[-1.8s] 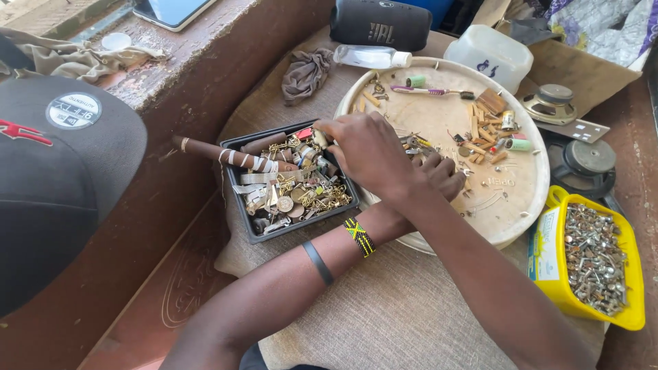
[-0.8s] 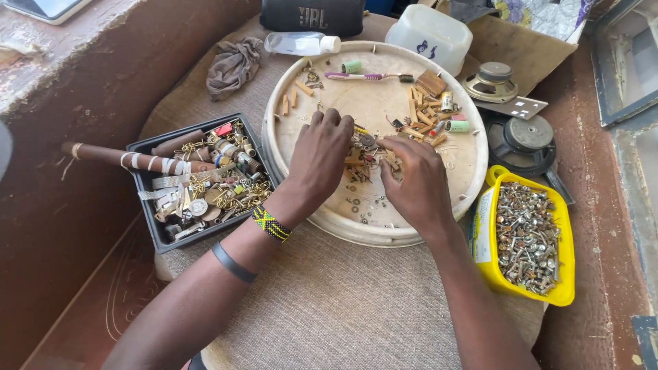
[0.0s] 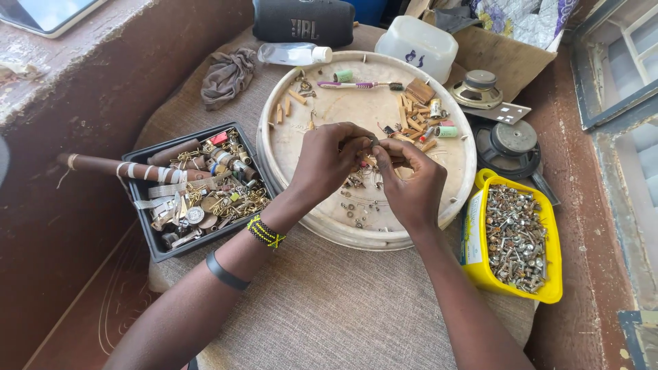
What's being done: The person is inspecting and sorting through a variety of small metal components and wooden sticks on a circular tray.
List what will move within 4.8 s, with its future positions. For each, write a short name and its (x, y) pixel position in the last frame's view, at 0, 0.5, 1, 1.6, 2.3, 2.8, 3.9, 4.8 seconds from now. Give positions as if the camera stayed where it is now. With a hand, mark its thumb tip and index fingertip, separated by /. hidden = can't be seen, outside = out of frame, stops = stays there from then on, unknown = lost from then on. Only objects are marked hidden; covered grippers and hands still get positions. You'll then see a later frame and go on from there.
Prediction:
small metal clip: (374, 144) (377, 145) (205, 139) hidden hidden hidden hidden hidden
short wooden stick: hidden hidden hidden (371, 137) (375, 139) (424, 108) hidden hidden
left hand: (366, 140)/(371, 137) (364, 144)/(373, 139) (374, 168)/(369, 156) (367, 135)/(362, 125) (367, 135)/(365, 121) (329, 162)/(337, 144) (338, 163)/(352, 145) (333, 162)/(350, 147)
right hand: (378, 149)/(378, 145) (385, 146)/(383, 146) (208, 133)/(205, 133) (374, 150)/(374, 128) (386, 139)/(382, 134) (411, 131)/(421, 114) (375, 182)/(366, 168) (376, 184)/(365, 173)

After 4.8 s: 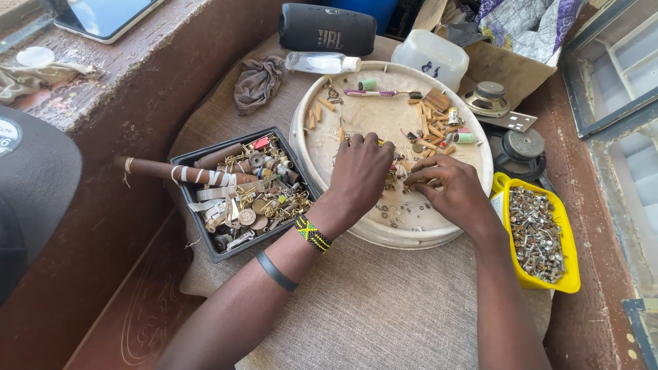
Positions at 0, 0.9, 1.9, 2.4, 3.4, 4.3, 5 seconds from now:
flat grey metal bar: hidden hidden (403, 157) (414, 147) (418, 154) (423, 150) (430, 147)
left hand: (368, 167)/(383, 153) (381, 166)/(403, 159) (390, 160)/(402, 138) (415, 154)/(413, 138) (411, 145)/(399, 165) (409, 139)/(398, 162) (418, 141)/(409, 152)
right hand: (412, 188)/(402, 178) (417, 175)/(415, 164) (416, 166)/(421, 139) (420, 151)/(423, 136) (421, 154)/(421, 145) (431, 152)/(428, 141) (437, 149)/(436, 139)

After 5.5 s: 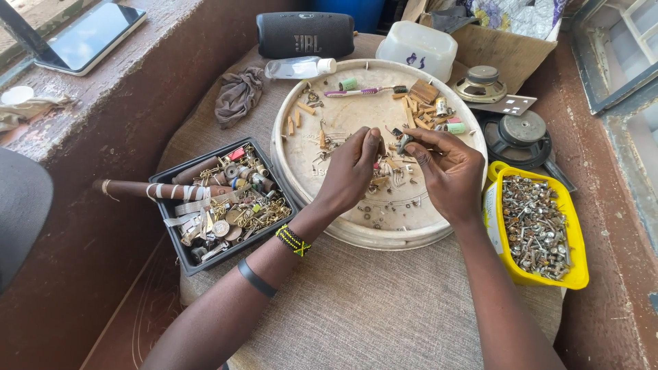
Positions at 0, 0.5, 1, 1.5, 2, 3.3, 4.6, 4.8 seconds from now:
flat grey metal bar: (404, 142) (408, 139) (387, 148) (397, 143) (398, 155) (405, 160) stops
left hand: (375, 131)/(384, 153) (387, 141)/(389, 131) (400, 151)/(400, 140) (390, 143)/(392, 135) (400, 156)/(398, 146) (404, 158)/(404, 146) (415, 170)/(416, 140) (411, 164)/(409, 160)
right hand: (409, 143)/(408, 131) (417, 142)/(418, 129) (391, 152)/(397, 141) (399, 149)/(405, 136) (417, 158)/(424, 139) (408, 165)/(413, 156) (417, 159)/(423, 154) (412, 166)/(418, 158)

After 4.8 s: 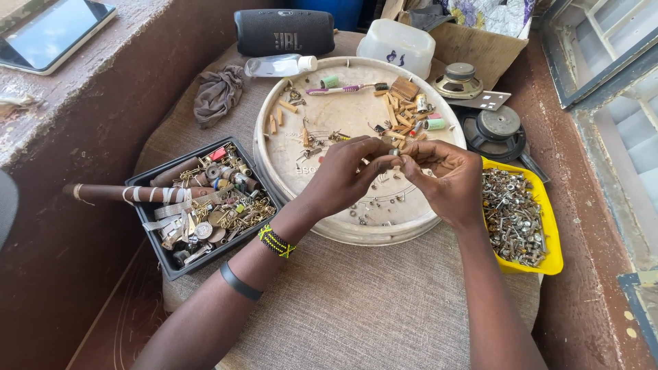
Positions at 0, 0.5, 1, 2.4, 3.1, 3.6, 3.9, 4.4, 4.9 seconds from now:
flat grey metal bar: (395, 153) (393, 164) (399, 148) (216, 199) stops
small silver screw: hidden hidden hidden hidden (372, 151) (380, 168) (431, 115) hidden hidden
left hand: (395, 158)/(393, 154) (391, 151)/(390, 165) (394, 145)/(395, 110) (371, 173)/(372, 169) (360, 153)/(367, 136) (332, 169)/(341, 151) (326, 181)/(336, 167) (329, 164)/(341, 153) (364, 146)/(369, 134)
right hand: (397, 160)/(403, 153) (392, 159)/(397, 153) (406, 152)/(409, 149) (387, 139)/(376, 129) (376, 166)/(377, 151) (392, 169)/(388, 162) (418, 117)/(431, 98) (354, 169)/(349, 161) (373, 155)/(376, 138)

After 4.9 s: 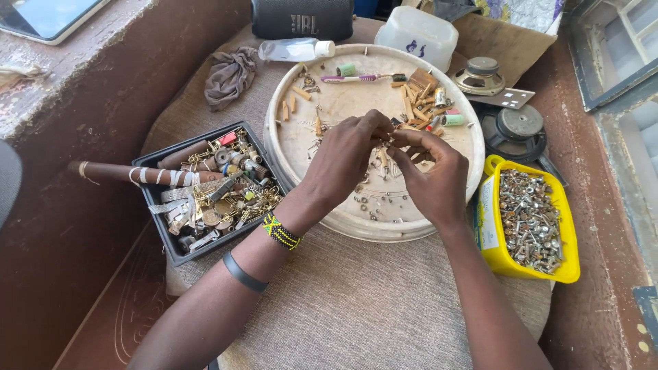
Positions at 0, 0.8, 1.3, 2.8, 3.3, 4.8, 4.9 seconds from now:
small brass piece: (390, 137) (396, 123) hidden hidden hidden hidden hidden
short wooden stick: hidden hidden hidden hidden hidden (357, 98) (381, 77)
left hand: (379, 141)/(385, 129) (383, 153)/(382, 144) (373, 155)/(373, 151) (342, 158)/(346, 150) (334, 141)/(343, 125) (343, 157)/(357, 136) (344, 157)/(355, 135)
right hand: (388, 151)/(393, 133) (405, 128)/(404, 117) (310, 153)/(301, 143) (373, 162)/(366, 153) (420, 108)/(413, 99) (358, 104)/(355, 97) (383, 87)/(380, 79)

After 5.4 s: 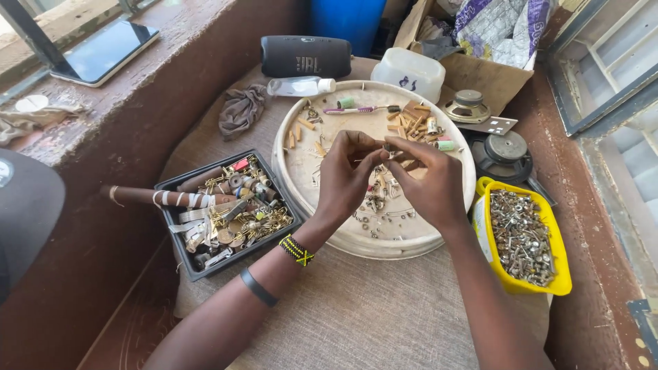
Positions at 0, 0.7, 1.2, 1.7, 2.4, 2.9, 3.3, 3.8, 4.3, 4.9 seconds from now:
round dark metal cap: (389, 150) (402, 153) (400, 154) (404, 163) (322, 189) (252, 212) stops
thin wooden stick: hidden hidden hidden hidden (400, 178) (392, 158) (390, 164) (388, 170) hidden hidden
small dark metal part: hidden hidden hidden hidden hidden hidden (381, 152) (226, 176) hidden hidden
left hand: (387, 152)/(372, 144) (384, 148)/(381, 144) (383, 149)/(382, 139) (383, 150)/(386, 145) (388, 171)/(389, 164) (385, 161)/(385, 151) (385, 159)/(372, 142) (378, 175)/(386, 163) (352, 174)/(358, 162) (351, 182)/(370, 157)
right hand: (389, 163)/(385, 136) (400, 163)/(406, 143) (404, 162)/(403, 146) (401, 163)/(398, 151) (279, 187)/(251, 185) (391, 167)/(382, 146) (387, 166)/(381, 154) (234, 178)/(221, 176) (402, 153)/(393, 146) (385, 200)/(384, 182)

